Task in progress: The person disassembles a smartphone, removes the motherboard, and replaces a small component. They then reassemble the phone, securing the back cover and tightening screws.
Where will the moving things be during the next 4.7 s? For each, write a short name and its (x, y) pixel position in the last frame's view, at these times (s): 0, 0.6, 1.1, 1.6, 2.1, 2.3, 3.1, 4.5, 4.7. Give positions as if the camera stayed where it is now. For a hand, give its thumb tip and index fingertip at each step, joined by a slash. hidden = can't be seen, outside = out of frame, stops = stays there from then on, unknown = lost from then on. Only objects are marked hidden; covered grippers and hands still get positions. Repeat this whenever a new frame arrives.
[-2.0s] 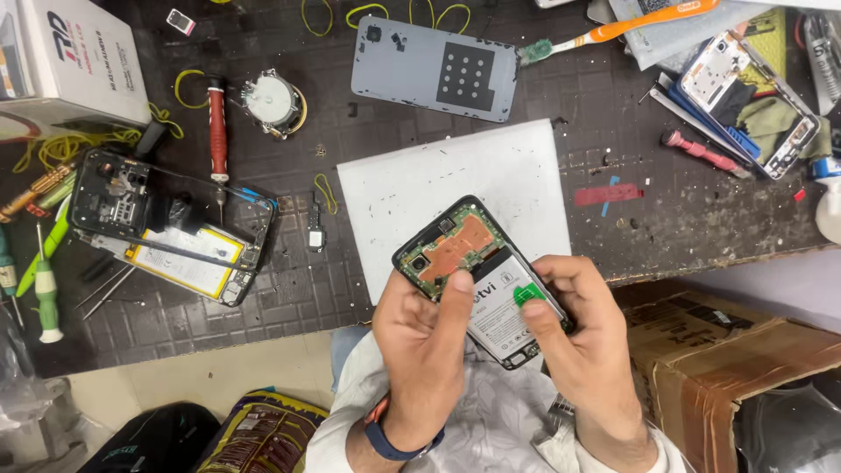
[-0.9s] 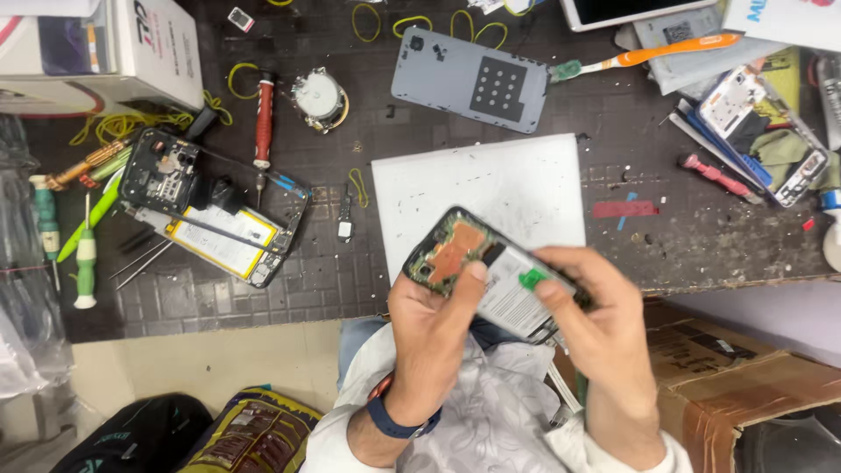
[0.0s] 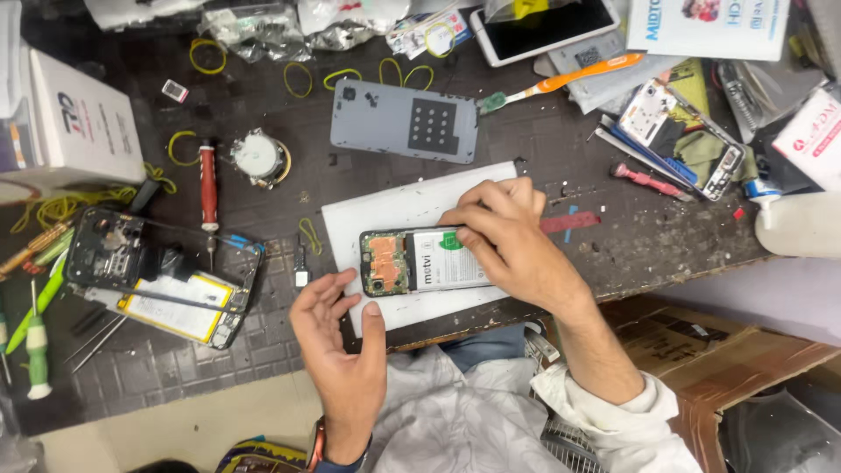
lavender and white phone midframe: (683, 139) (683, 139) (683, 139) (683, 139) (683, 130) (684, 128) (598, 201) (431, 267) (432, 265)
left hand: (372, 304)/(329, 275) (400, 309)/(351, 250) (402, 314)/(357, 244) (403, 304)/(359, 238) (408, 314)/(364, 247) (407, 313)/(364, 246) (406, 315)/(367, 244) (404, 321)/(365, 243) (407, 312)/(364, 238)
right hand: (461, 235)/(445, 227) (463, 242)/(440, 228) (460, 250)/(436, 230) (593, 190)/(605, 178) (701, 190)/(710, 180) (712, 190)/(716, 188) (698, 183)/(685, 185) (436, 299)/(427, 286) (436, 297)/(431, 282)

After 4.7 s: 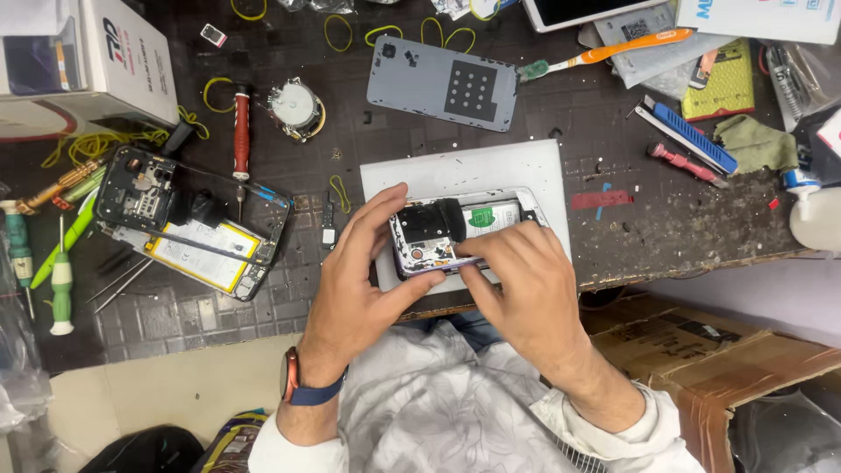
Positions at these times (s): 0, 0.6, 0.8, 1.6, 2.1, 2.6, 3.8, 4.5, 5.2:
lavender and white phone midframe: (467, 233) (469, 227) (468, 226) (468, 223) (470, 225) (472, 222) (476, 215) (469, 220) (467, 214)
left hand: (439, 276)/(402, 198) (422, 271)/(402, 267) (429, 285)/(424, 266) (427, 280)/(423, 265) (435, 290)/(435, 273) (432, 285)/(432, 265) (440, 284)/(442, 258) (488, 314)/(444, 260) (501, 320)/(436, 258)
right hand: (467, 265)/(465, 249) (456, 268)/(457, 250) (455, 267)/(457, 249) (457, 268)/(458, 248) (456, 268)/(458, 250) (453, 263)/(457, 247) (477, 266)/(487, 233) (480, 270)/(488, 188) (477, 263)/(492, 187)

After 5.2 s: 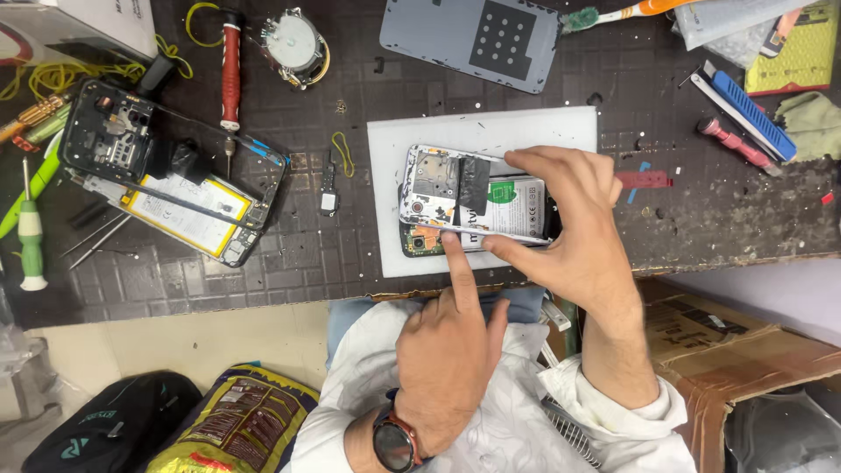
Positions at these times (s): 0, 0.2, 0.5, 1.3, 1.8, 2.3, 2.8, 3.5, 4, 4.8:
opened smartphone with battery: (486, 217) (486, 217) (486, 217) (475, 219) (477, 215) (478, 209) (478, 204) (485, 204) (494, 207) (514, 225)
lavender and white phone midframe: (482, 196) (480, 196) (479, 204) (473, 215) (475, 217) (473, 212) (475, 211) (482, 206) (499, 204) (513, 230)
left hand: (506, 309)/(440, 237) (503, 308)/(444, 241) (507, 310)/(443, 244) (412, 249)/(404, 197) (411, 249)/(396, 197) (422, 259)/(398, 200) (430, 260)/(416, 200) (426, 238)/(439, 193) (454, 238)/(464, 203) (491, 268)/(488, 233)
right hand: (487, 248)/(513, 161) (483, 250)/(511, 164) (486, 254)/(507, 171) (486, 266)/(497, 183) (484, 270)/(489, 175) (485, 261)/(488, 174) (491, 258)/(492, 175) (519, 232)/(507, 196) (527, 207)/(532, 203) (504, 238)/(520, 237)

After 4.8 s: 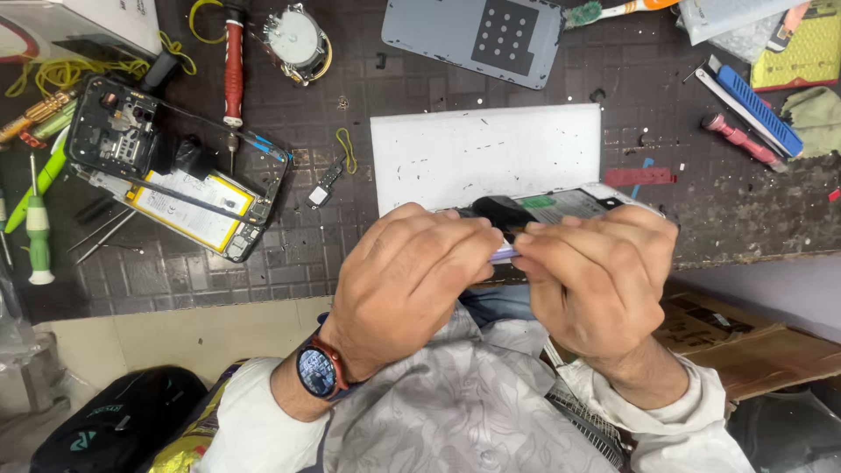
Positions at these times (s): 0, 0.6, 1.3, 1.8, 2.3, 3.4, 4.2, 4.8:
opened smartphone with battery: (523, 221) (500, 224) (508, 229) (508, 214) (476, 214) (512, 244) (534, 246) (588, 268)
lavender and white phone midframe: (519, 227) (505, 232) (508, 234) (513, 224) (476, 219) (514, 250) (537, 253) (585, 274)
left hand: (497, 265)/(495, 230) (496, 276)/(491, 255) (486, 248)/(479, 212) (512, 233)/(508, 214) (431, 236)/(434, 209) (489, 291)/(481, 255) (527, 307)/(527, 264) (534, 286)/(500, 219)
right hand: (510, 235)/(526, 235) (531, 264)/(581, 220) (573, 217)/(586, 212) (525, 223)/(534, 219) (529, 231)/(524, 213) (541, 238)/(556, 221) (558, 309)/(571, 270) (685, 286)/(695, 268)

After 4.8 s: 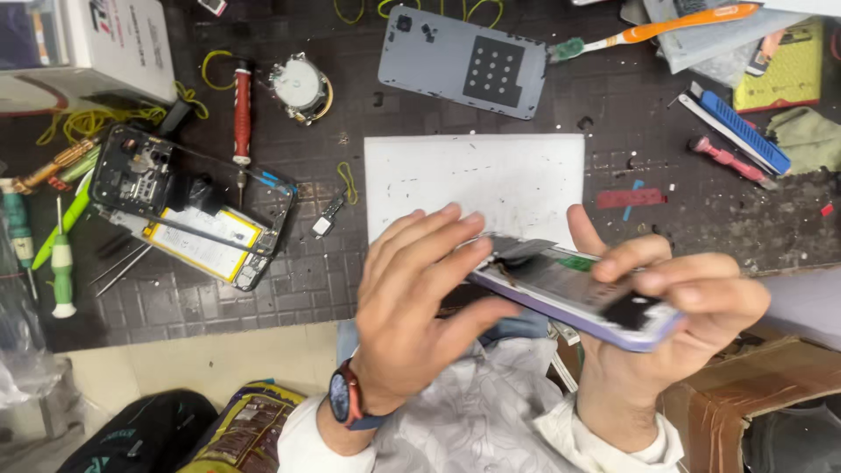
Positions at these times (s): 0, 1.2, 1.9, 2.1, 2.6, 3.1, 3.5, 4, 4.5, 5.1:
opened smartphone with battery: (565, 286) (510, 235) (542, 229) (508, 234) (471, 231) (457, 239) (497, 262) (542, 307) (495, 264) (484, 276)
lavender and white phone midframe: (562, 292) (509, 238) (542, 233) (507, 238) (471, 234) (451, 241) (497, 269) (544, 313) (492, 266) (484, 269)
left hand: (516, 305)/(479, 242) (503, 250)/(494, 213) (541, 242)/(538, 216) (486, 243)/(468, 202) (425, 241)/(418, 216) (418, 245)/(413, 229) (431, 283)/(426, 249) (473, 315)/(490, 295) (444, 319)/(450, 215) (440, 309)/(437, 267)
right hand: (657, 301)/(669, 284) (558, 238)/(571, 223) (578, 234)/(598, 224) (579, 234)/(601, 223) (489, 239)/(491, 219) (443, 246)/(446, 224) (536, 270)/(540, 253) (586, 325)/(604, 327) (454, 358)/(475, 361) (578, 269)/(595, 234)

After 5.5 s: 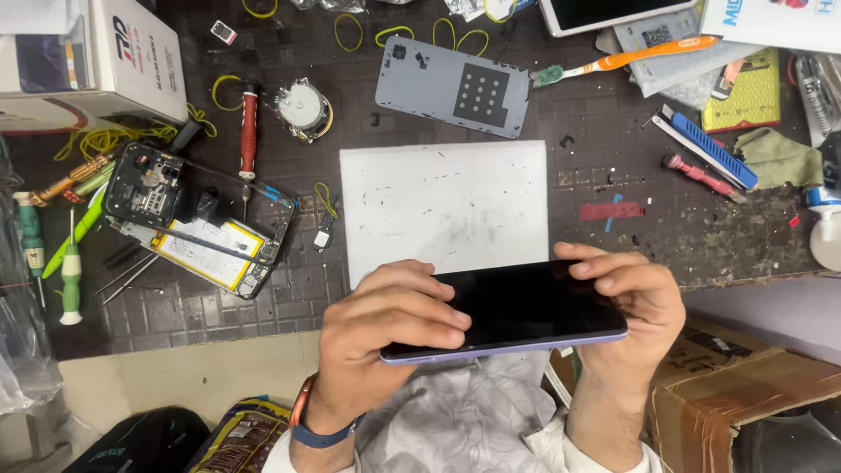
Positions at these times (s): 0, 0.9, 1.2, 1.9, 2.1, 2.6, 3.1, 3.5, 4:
opened smartphone with battery: (506, 310) (488, 306) (464, 247) (515, 252) (511, 249) (491, 244) stops
lavender and white phone midframe: (506, 346) (488, 327) (461, 247) (513, 252) (508, 249) (489, 244) stops
small pink screwdriver: (703, 177) (703, 177) (703, 177) (703, 177) (703, 177) (703, 177) (703, 177) (690, 181) (695, 194)
white foam pad: (444, 214) (444, 214) (444, 214) (495, 202) stops
left hand: (449, 343)/(453, 335) (446, 324)/(437, 307) (420, 255)/(386, 200) (475, 260)/(438, 212) (470, 261)/(431, 211) (459, 257)/(413, 218) (432, 282)/(404, 258) (314, 298)/(293, 296) (305, 292)/(284, 288)
right hand: (579, 302)/(602, 289) (571, 315)/(587, 279) (541, 241)/(550, 211) (590, 234)/(595, 209) (585, 236)/(591, 210) (561, 228)/(574, 207) (685, 208)/(701, 186) (678, 207)/(689, 195) (687, 205)/(688, 195)

